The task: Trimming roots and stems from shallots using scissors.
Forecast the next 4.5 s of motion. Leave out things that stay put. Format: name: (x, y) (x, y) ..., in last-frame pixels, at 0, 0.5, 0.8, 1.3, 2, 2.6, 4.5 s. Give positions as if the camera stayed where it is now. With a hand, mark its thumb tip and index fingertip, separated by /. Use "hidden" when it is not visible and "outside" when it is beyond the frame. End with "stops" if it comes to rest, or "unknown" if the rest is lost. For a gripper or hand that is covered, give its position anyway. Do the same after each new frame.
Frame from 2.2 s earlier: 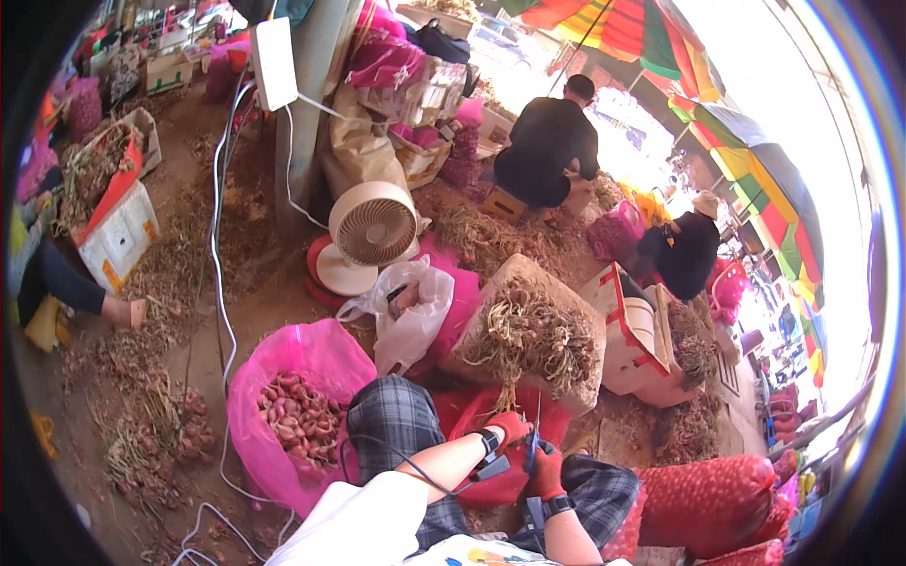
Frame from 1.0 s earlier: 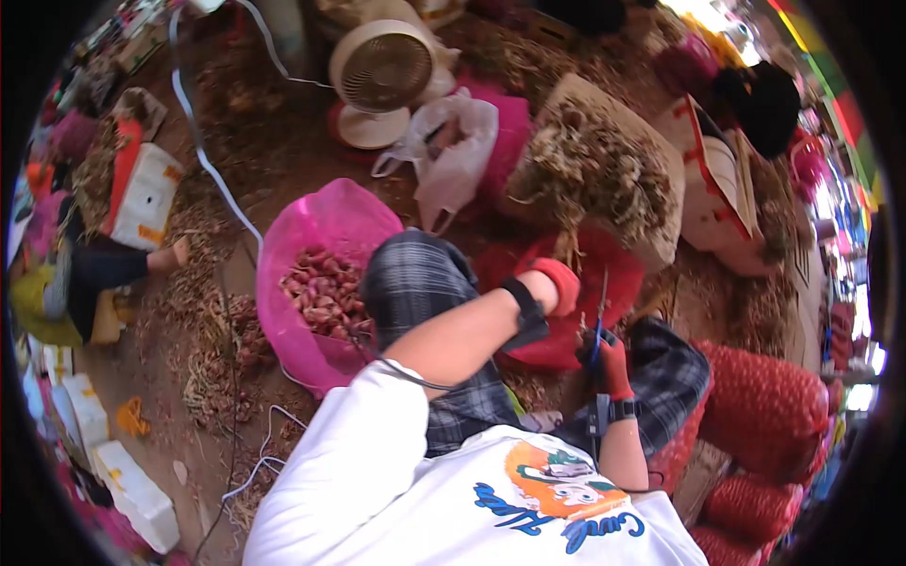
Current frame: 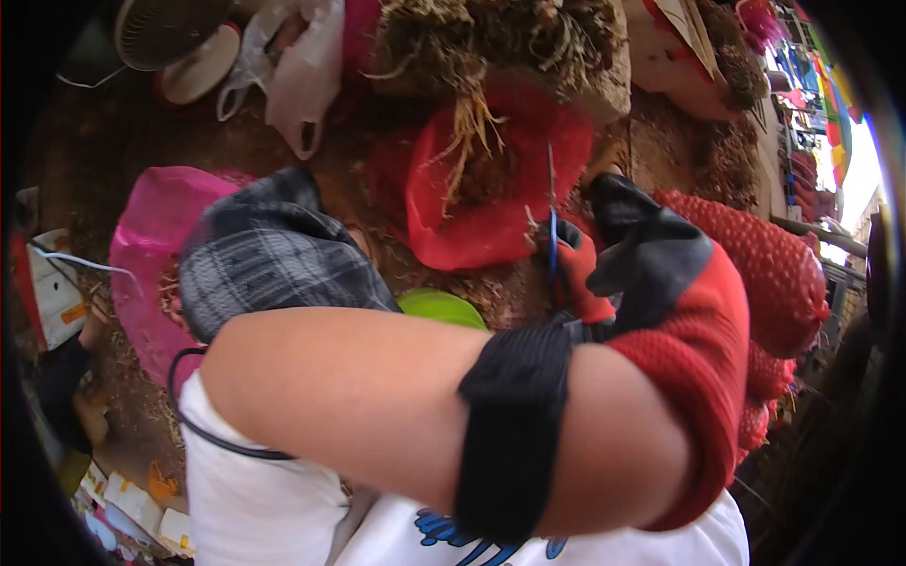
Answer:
blue-handled scissors: (552, 215) (551, 217) (624, 191) (616, 198) (608, 217) (582, 205) (530, 206)
reddish shallot: (537, 231) (536, 235) hidden hidden hidden (560, 218) (506, 166)
left hand: (574, 398)/(580, 378) (547, 475)/(557, 457) (556, 462)/(565, 444) (564, 458)/(570, 440) (587, 488)/(593, 470) (589, 489)/(595, 474) (505, 149)/(513, 148)
right hand: (540, 235)/(538, 234) (534, 240)/(528, 236) (614, 204)/(600, 193) (601, 216)/(592, 212) (591, 231)/(583, 223) (569, 230)/(564, 216) (520, 230)/(541, 218)

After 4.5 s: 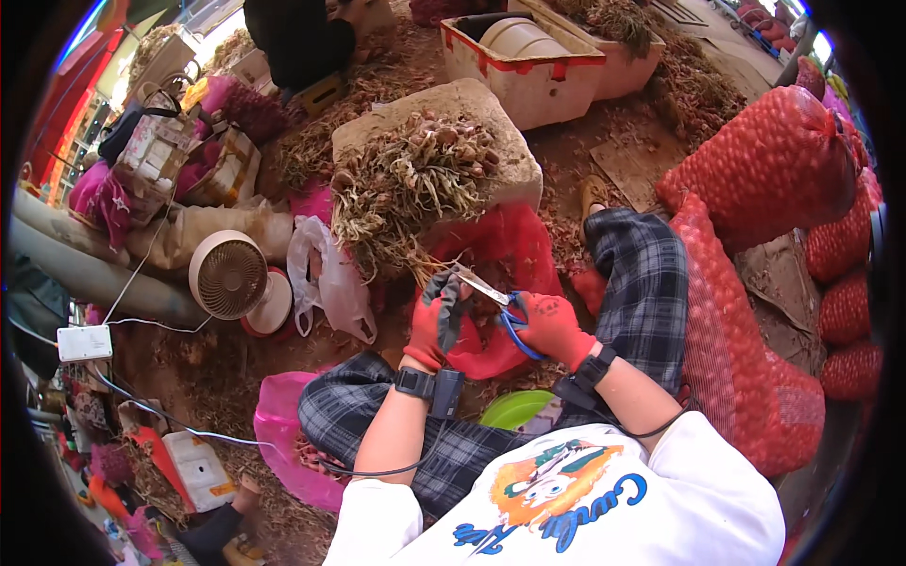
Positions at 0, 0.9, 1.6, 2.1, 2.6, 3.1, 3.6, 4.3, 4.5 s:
blue-handled scissors: (503, 301) (503, 308) (499, 313) (504, 315) (505, 314) (495, 272) (492, 268) (498, 266) (482, 264)
reddish shallot: (462, 290) (454, 288) (442, 284) (447, 286) (447, 285) (458, 283) (469, 286) (466, 296) (472, 294)
left hand: (453, 281)/(461, 275) (458, 295)/(457, 274) (440, 291)/(434, 269) (449, 299)/(442, 270) (441, 284)/(442, 264) (463, 295)/(450, 262) (473, 293)/(470, 270) (461, 293)/(465, 282) (473, 293)/(476, 285)
right hand: (501, 323)/(520, 303) (498, 326)/(510, 320) (495, 334)/(507, 322) (501, 332)/(518, 325) (504, 329)/(520, 318) (484, 298)/(491, 295) (484, 289)/(480, 292) (485, 290)/(488, 288) (483, 293)/(490, 282)

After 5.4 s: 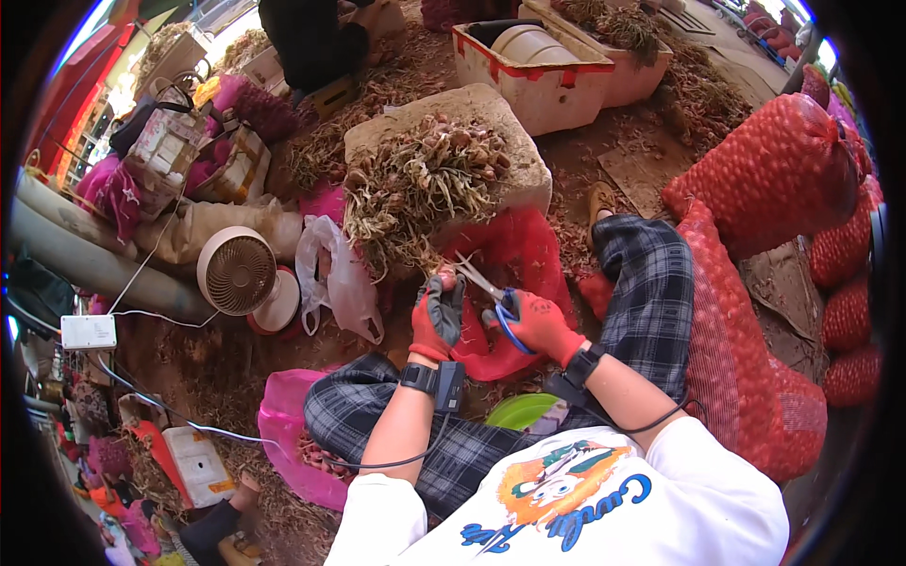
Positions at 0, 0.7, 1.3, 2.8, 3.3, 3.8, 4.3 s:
blue-handled scissors: (497, 296) (507, 306) (505, 310) (512, 271) (508, 273) (526, 268) (512, 281)
reddish shallot: (447, 279) (445, 273) (452, 275) (484, 298) (484, 300) (495, 287) (487, 288)
left hand: (434, 279)/(440, 271) (443, 276)/(438, 273) (451, 280)/(447, 276) (470, 290)/(479, 294) (481, 293)/(489, 295) (479, 288)/(495, 293) (483, 293)/(493, 284)
right hand: (487, 318)/(509, 300) (500, 325)/(516, 316) (503, 323)/(524, 320) (502, 283)/(495, 287) (500, 294)/(494, 295) (500, 283)/(502, 278) (503, 307)/(497, 301)

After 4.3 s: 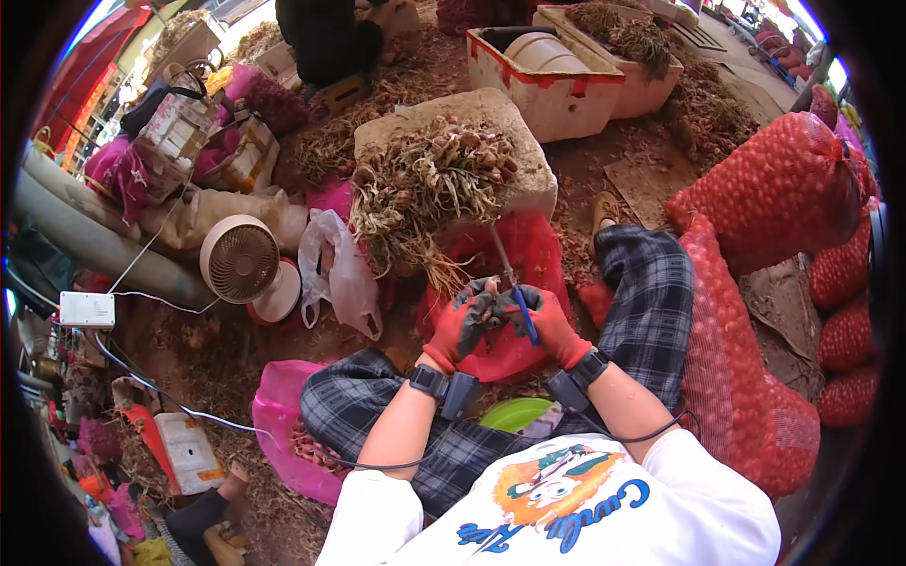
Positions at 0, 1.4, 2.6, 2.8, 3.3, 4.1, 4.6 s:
blue-handled scissors: (514, 283) (515, 304) (540, 295) (524, 296) (514, 292) (515, 297) (529, 292)
reddish shallot: (488, 289) (462, 290) (274, 380) hidden hidden hidden hidden
left hand: (484, 293)/(495, 286) (472, 294)/(473, 282) (281, 373)/(277, 361) (262, 404)/(264, 396) (468, 289)/(480, 277) (506, 339)/(500, 304) (504, 334)/(500, 300)
right hand: (503, 309)/(497, 302) (515, 329)/(535, 305) (531, 305)/(527, 313) (522, 308)/(518, 314) (508, 311)/(497, 307) (509, 315)/(506, 314) (515, 317)/(509, 317)

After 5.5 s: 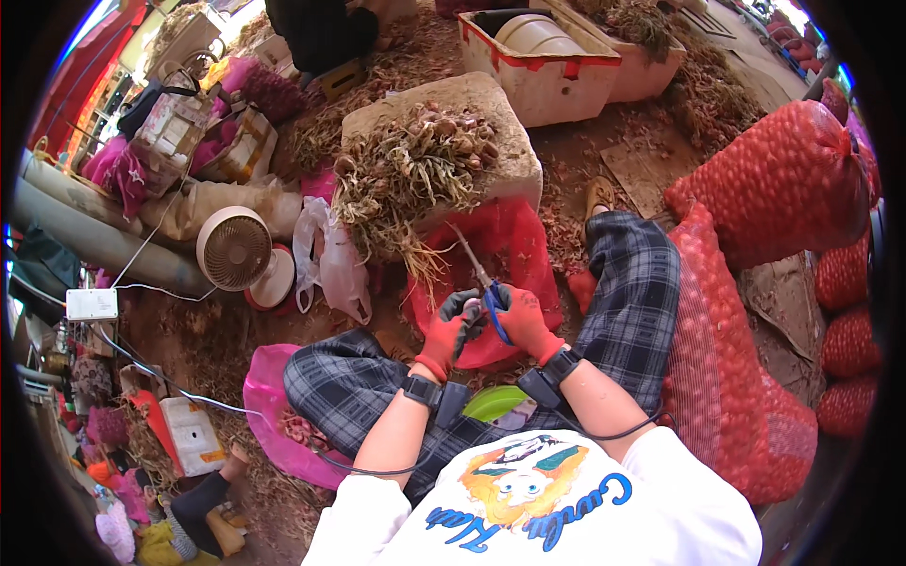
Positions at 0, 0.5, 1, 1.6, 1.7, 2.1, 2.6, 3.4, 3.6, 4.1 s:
blue-handled scissors: (487, 284) (488, 306) (491, 306) (500, 289) (490, 301) (488, 304) (490, 306) (488, 311) stops
small pink shallot: (471, 307) (428, 286) (431, 286) (429, 285) (429, 282) (433, 280) (438, 282) (437, 285) (442, 286) (434, 285)
left hand: (473, 307)/(473, 294) (425, 283)/(424, 275) (432, 284)/(431, 276) (416, 285)/(417, 274) (416, 284)/(419, 272) (427, 284)/(427, 268) (432, 288)/(433, 272) stops
right hand: (481, 304)/(491, 297) (487, 325)/(509, 308) (490, 324)/(510, 309) (490, 311)/(506, 301) (486, 320)/(503, 304) (484, 326)/(505, 306) (484, 327)/(504, 314) (482, 327)/(498, 324) (479, 329)/(496, 324) (474, 329)/(497, 314)

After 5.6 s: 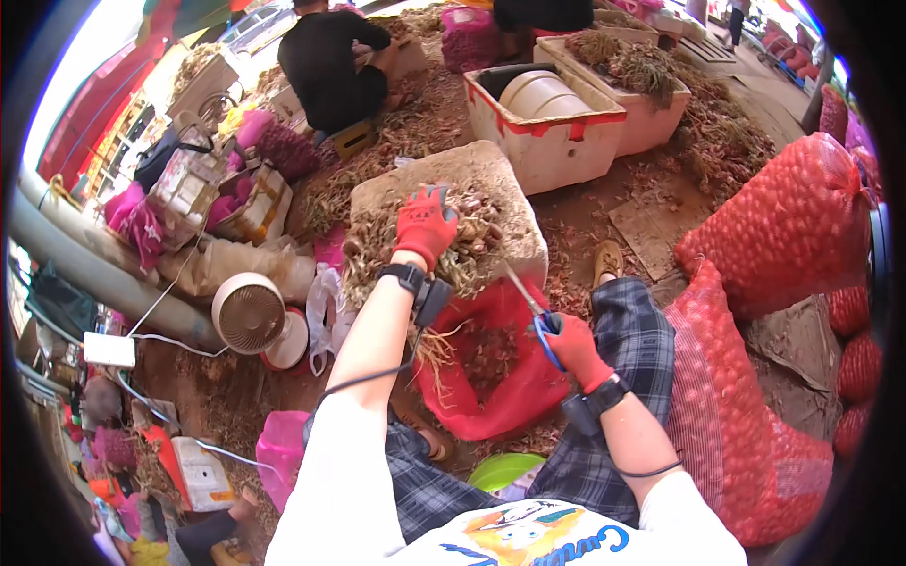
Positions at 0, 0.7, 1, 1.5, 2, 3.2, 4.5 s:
blue-handled scissors: (539, 313) (455, 347) (480, 348) (490, 375) (497, 359) (509, 347) (497, 385)
shallot with dry stem: hidden (347, 320) (398, 340) (430, 354) (477, 379) (476, 367) (450, 358)
left hand: (452, 214)/(443, 192) (334, 320)/(340, 315) (391, 328)/(398, 331) (430, 349)/(427, 344) (476, 384)/(481, 358) (467, 373)/(477, 365) (447, 362)/(454, 353)
right hand: (533, 328)/(542, 326) (453, 357)/(451, 364) (479, 355)/(471, 360) (486, 382)/(501, 397) (485, 380)/(482, 383) (499, 366)/(492, 368) (490, 400)/(503, 385)

